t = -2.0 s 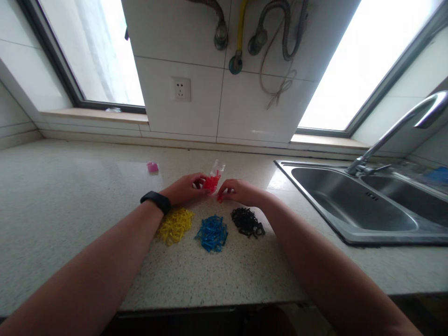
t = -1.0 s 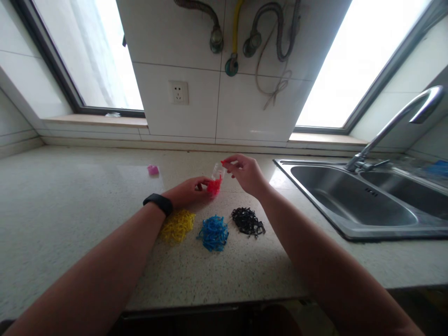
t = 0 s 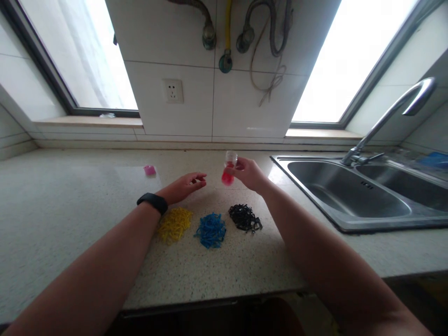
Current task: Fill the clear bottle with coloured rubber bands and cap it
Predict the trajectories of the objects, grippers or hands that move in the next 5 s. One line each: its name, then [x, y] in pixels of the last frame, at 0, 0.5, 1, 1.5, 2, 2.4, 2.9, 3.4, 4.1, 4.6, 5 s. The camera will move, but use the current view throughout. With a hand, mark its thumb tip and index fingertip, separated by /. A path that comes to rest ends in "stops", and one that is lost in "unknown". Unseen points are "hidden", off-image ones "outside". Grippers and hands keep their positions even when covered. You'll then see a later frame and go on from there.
small clear bottle: [229, 169] [224, 179] [221, 180] [221, 180] [221, 180] [221, 180] [221, 180] [221, 180] [221, 180] [218, 181] [214, 183]
large bunch of yellow rubber bands: [175, 224] [175, 224] [175, 224] [175, 224] [178, 225] [179, 223] [179, 222] [183, 218] [175, 190] [184, 168] [211, 157]
left hand: [206, 183]/[207, 176] [200, 183]/[202, 179] [178, 185]/[189, 183] [158, 234]/[188, 209] [174, 227]/[184, 212] [167, 230]/[182, 208] [177, 239]/[187, 212] [175, 222]/[182, 211] [175, 196]/[172, 197] [182, 173]/[176, 176] [204, 161]/[200, 163]
right hand: [225, 169]/[227, 168] [221, 181]/[223, 176] [225, 182]/[221, 175] [239, 171]/[234, 167] [236, 174]/[232, 169] [236, 175]/[232, 170] [236, 177]/[232, 171] [236, 177]/[231, 172] [232, 179]/[227, 173] [220, 187]/[219, 179] [218, 190]/[217, 182]

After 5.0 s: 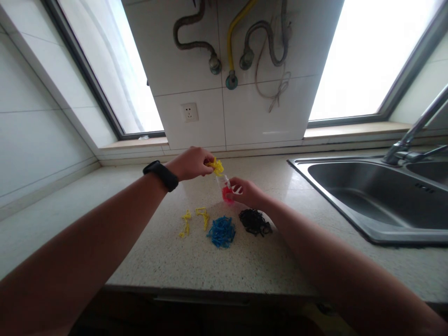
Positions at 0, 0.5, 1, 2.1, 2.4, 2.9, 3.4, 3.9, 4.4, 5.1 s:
large bunch of yellow rubber bands: [218, 167] [218, 173] [220, 175] [221, 177] [221, 177] [222, 178] [217, 179] [217, 180] stops
left hand: [211, 171]/[208, 172] [212, 174]/[210, 176] [213, 170]/[212, 176] [217, 173]/[224, 175] [218, 172]/[223, 174] [218, 172]/[223, 175] [213, 173]/[219, 168] [210, 170]/[220, 164] [216, 173]/[220, 169] [217, 173]/[219, 169]

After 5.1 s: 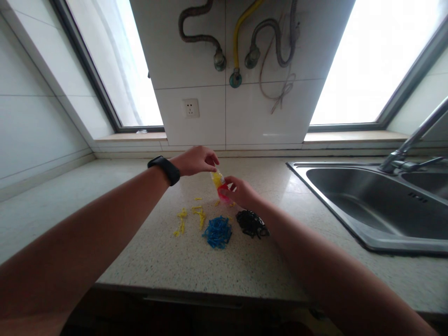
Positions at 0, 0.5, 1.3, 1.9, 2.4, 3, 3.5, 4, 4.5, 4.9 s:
small clear bottle: [221, 188] [222, 185] [221, 190] [222, 189] [225, 180] [186, 174] [179, 179] stops
large bunch of yellow rubber bands: [218, 180] [220, 178] [218, 185] [219, 187] [225, 178] [186, 173] [179, 176] stops
left hand: [217, 172]/[219, 167] [219, 172]/[218, 171] [232, 174]/[219, 184] [235, 178]/[224, 188] [224, 171]/[227, 160] [187, 175]/[189, 168] [180, 177]/[183, 174] stops
right hand: [221, 190]/[222, 185] [222, 189]/[223, 184] [220, 192]/[220, 185] [222, 191]/[222, 187] [225, 185]/[225, 179] [233, 173]/[232, 171] [227, 181]/[224, 177] [231, 198]/[232, 198] [232, 206]/[229, 204] [229, 211]/[228, 209]

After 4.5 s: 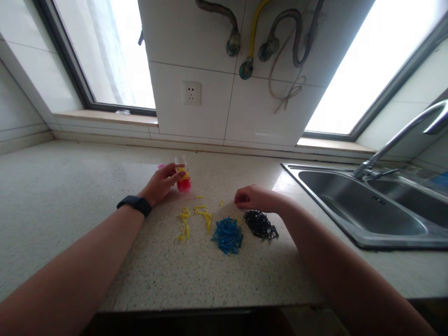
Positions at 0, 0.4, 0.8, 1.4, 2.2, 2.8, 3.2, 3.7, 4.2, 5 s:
small clear bottle: [182, 175] [183, 176] [183, 176] [210, 189] [211, 189] [190, 174] stops
large bunch of yellow rubber bands: [182, 173] [183, 174] [183, 174] [210, 187] [212, 187] [190, 171] stops
small bunch of yellow rubber bands: [195, 220] [195, 220] [195, 220] [195, 220] [195, 220] [195, 220] [195, 220] [195, 220] [194, 222] [189, 228]
left hand: [185, 173]/[185, 168] [185, 174]/[186, 169] [185, 174]/[186, 170] [215, 194]/[212, 187] [214, 194]/[212, 186] [194, 176]/[191, 173] stops
right hand: [239, 207]/[235, 204] [239, 213]/[237, 210] [240, 220]/[236, 220] [222, 174]/[222, 171] [228, 172]/[220, 169] [224, 204]/[219, 200] [219, 206]/[216, 207] [202, 217]/[195, 216] [205, 209]/[192, 207] [198, 220]/[177, 220]

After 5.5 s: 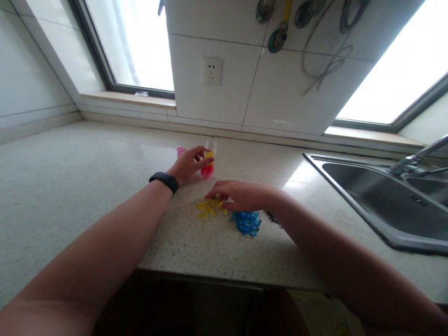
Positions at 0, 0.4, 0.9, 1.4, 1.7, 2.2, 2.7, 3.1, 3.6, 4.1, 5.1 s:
small clear bottle: [209, 160] [209, 161] [209, 161] [210, 161] [209, 161] [210, 162] [225, 167] [226, 170] [225, 168] [224, 169] [246, 159]
large bunch of yellow rubber bands: [209, 156] [209, 157] [210, 157] [210, 157] [210, 157] [210, 158] [226, 165] [227, 167] [226, 166] [225, 165] [247, 158]
small bunch of yellow rubber bands: [211, 207] [207, 210] [207, 214] [206, 215] [208, 213] [218, 180] [240, 146] [234, 150] [228, 154] [227, 161] hidden
left hand: [213, 160]/[211, 154] [214, 161]/[210, 156] [214, 161]/[211, 155] [214, 161]/[212, 154] [214, 161]/[211, 156] [214, 162]/[211, 157] [228, 173]/[226, 164] [230, 174]/[227, 167] [229, 172]/[225, 167] [228, 172]/[225, 166] [205, 206]/[209, 202]
right hand: [227, 206]/[206, 201] [225, 202]/[195, 203] [216, 211]/[194, 214] [220, 217]/[192, 214] [210, 215]/[201, 217] [220, 179]/[216, 179] [242, 144]/[240, 141] [236, 149]/[235, 146] [237, 152]/[230, 148] [242, 155]/[230, 148] [245, 166]/[249, 157]

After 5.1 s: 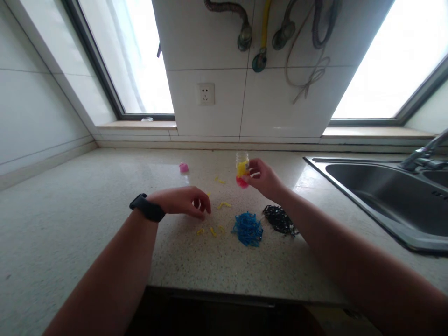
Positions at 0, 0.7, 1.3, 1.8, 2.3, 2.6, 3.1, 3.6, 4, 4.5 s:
small clear bottle: [242, 170] [251, 168] [253, 165] [251, 168] [253, 167] [252, 167] stops
large bunch of yellow rubber bands: [242, 169] [251, 166] [252, 164] [251, 166] stops
few yellow rubber bands: [209, 231] [214, 231] [221, 199] [218, 184] [215, 192] [221, 201] [219, 200] [216, 200] [214, 199] [220, 201]
left hand: [205, 219]/[209, 215] [215, 236]/[218, 234] [219, 198]/[218, 197] [213, 183]/[223, 174] [211, 187]/[225, 184] [221, 190]/[233, 196] [226, 201]/[233, 212] [221, 236]/[233, 198] [210, 193]/[216, 190] [216, 211]/[219, 200]
right hand: [242, 177]/[245, 167] [251, 173]/[254, 164] [252, 172]/[255, 163] [251, 173]/[254, 165] [253, 173]/[255, 164] [253, 173]/[255, 164] stops

